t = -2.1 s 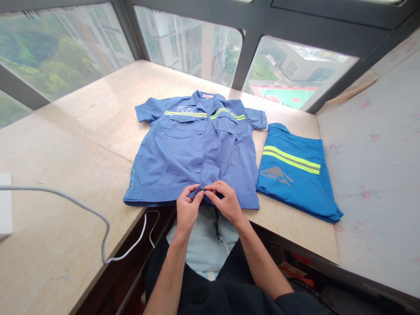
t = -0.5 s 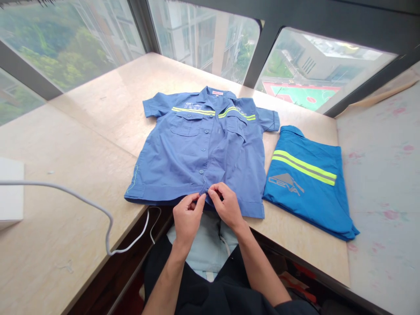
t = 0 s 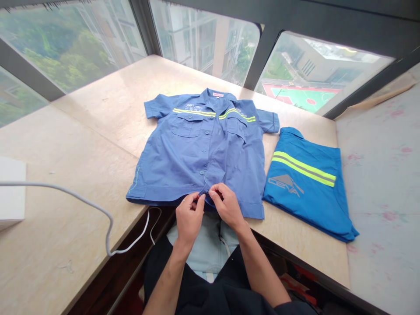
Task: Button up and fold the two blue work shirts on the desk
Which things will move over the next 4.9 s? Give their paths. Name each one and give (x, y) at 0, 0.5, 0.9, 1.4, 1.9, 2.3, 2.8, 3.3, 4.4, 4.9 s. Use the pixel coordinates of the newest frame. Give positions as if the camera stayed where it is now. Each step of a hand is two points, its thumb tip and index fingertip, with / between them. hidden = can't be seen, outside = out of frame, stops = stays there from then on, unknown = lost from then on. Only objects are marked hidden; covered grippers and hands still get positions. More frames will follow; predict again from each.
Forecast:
light blue short-sleeved work shirt with chest pockets: (206, 149) (205, 150) (204, 150) (204, 150) (204, 151) (204, 152) (203, 154) (203, 156) (199, 157) (202, 153)
left hand: (203, 196)/(203, 197) (205, 198)/(204, 200) (206, 201)/(205, 205) (206, 204)/(203, 214) (201, 203)/(202, 212) (194, 202)/(190, 208) (186, 210)/(184, 218) (152, 205)/(150, 210) (194, 181)/(196, 173) (200, 164)/(201, 153)
right hand: (212, 191)/(211, 197) (213, 190)/(212, 195) (210, 193)/(209, 194) (208, 197)/(203, 197) (206, 202)/(201, 199) (204, 200)/(200, 198) (217, 212)/(209, 205) (220, 218)/(214, 218) (214, 177)/(202, 168) (218, 140)/(211, 133)

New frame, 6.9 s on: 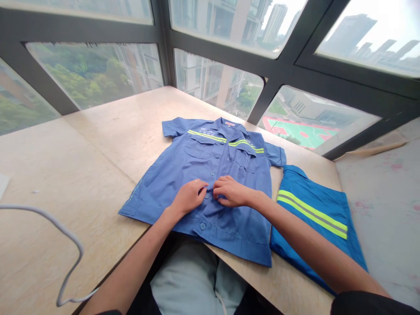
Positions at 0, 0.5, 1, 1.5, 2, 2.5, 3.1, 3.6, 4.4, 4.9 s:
left hand: (205, 189)/(211, 187) (208, 198)/(209, 199) (208, 194)/(210, 196) (208, 191)/(209, 192) (209, 191)/(211, 192) (209, 200)/(211, 192) (210, 199)/(212, 195) (206, 198)/(211, 195) (209, 199)/(212, 195) (207, 198)/(209, 188)
right hand: (220, 200)/(215, 200) (220, 199)/(218, 199) (215, 193)/(211, 195) (215, 193)/(212, 195) (214, 194)/(210, 192) (213, 195)/(208, 194) (212, 195)/(209, 195) (214, 193)/(209, 195) (213, 193)/(210, 195) (213, 191)/(216, 189)

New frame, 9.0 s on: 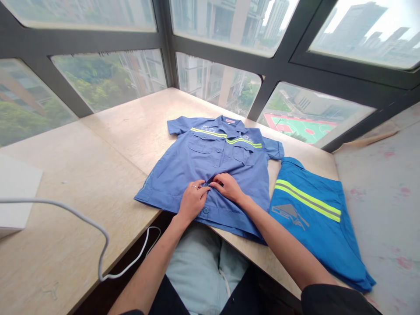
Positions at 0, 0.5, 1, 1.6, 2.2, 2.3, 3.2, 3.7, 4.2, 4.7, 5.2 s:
light blue short-sleeved work shirt with chest pockets: (215, 166) (215, 167) (213, 169) (209, 170) (211, 174) (211, 174) (214, 166) stops
left hand: (206, 191)/(211, 188) (205, 199)/(209, 190) (192, 212)/(200, 208) (183, 217)/(187, 219) (209, 181)/(210, 180) (211, 175)/(213, 173) (210, 168)/(213, 168) (211, 169)/(213, 170) (211, 171)/(213, 172) (211, 168)/(212, 170) (212, 166)/(212, 169)
right hand: (210, 184)/(214, 185) (210, 188)/(212, 183) (221, 237)/(214, 213) (240, 234)/(228, 225) (237, 193)/(228, 186) (234, 178)/(225, 171) (225, 138)/(224, 140) (218, 166)/(206, 163) (221, 171)/(216, 171) (218, 169)/(215, 170) (218, 168)/(212, 167)

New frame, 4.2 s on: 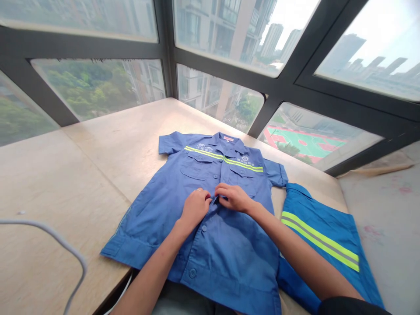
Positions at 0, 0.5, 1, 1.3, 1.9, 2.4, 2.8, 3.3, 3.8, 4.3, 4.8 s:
left hand: (209, 198)/(211, 199) (210, 195)/(211, 198) (211, 194)/(211, 196) (212, 194)/(211, 196) (213, 202)/(212, 196) (209, 199)/(213, 196) (208, 199)/(214, 196) (210, 201)/(214, 197) (208, 199)/(212, 196) (207, 196)/(208, 189) (207, 197)/(209, 193)
right hand: (221, 198)/(215, 198) (218, 196)/(214, 198) (218, 196)/(211, 194) (217, 196)/(209, 194) (216, 196)/(211, 196) (218, 194)/(212, 197) (216, 195)/(212, 197) (216, 195)/(212, 196) (217, 194)/(216, 190) (211, 200)/(212, 197) (211, 199)/(212, 197)

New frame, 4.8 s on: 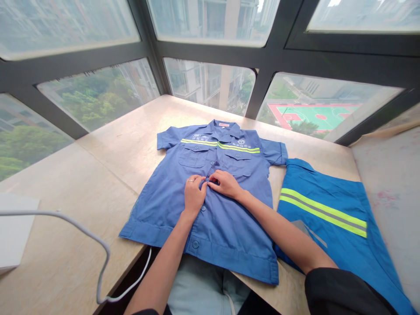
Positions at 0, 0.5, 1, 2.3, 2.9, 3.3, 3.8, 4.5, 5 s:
light blue short-sleeved work shirt with chest pockets: (208, 182) (207, 181) (206, 184) (203, 193) (207, 192) stops
left hand: (205, 182)/(206, 178) (205, 184)/(205, 174) (201, 191)/(195, 177) (164, 201)/(154, 200) (206, 172)/(211, 169) (209, 171)/(211, 171) (210, 168)/(212, 169) (211, 166)/(212, 168) (211, 165)/(212, 166)
right hand: (209, 184)/(210, 182) (206, 184)/(207, 174) (208, 186)/(208, 171) (209, 197)/(207, 180) (217, 171)/(207, 165) (218, 170)/(216, 171) (215, 167)/(217, 169) (216, 168)/(213, 169) (217, 167)/(213, 168)

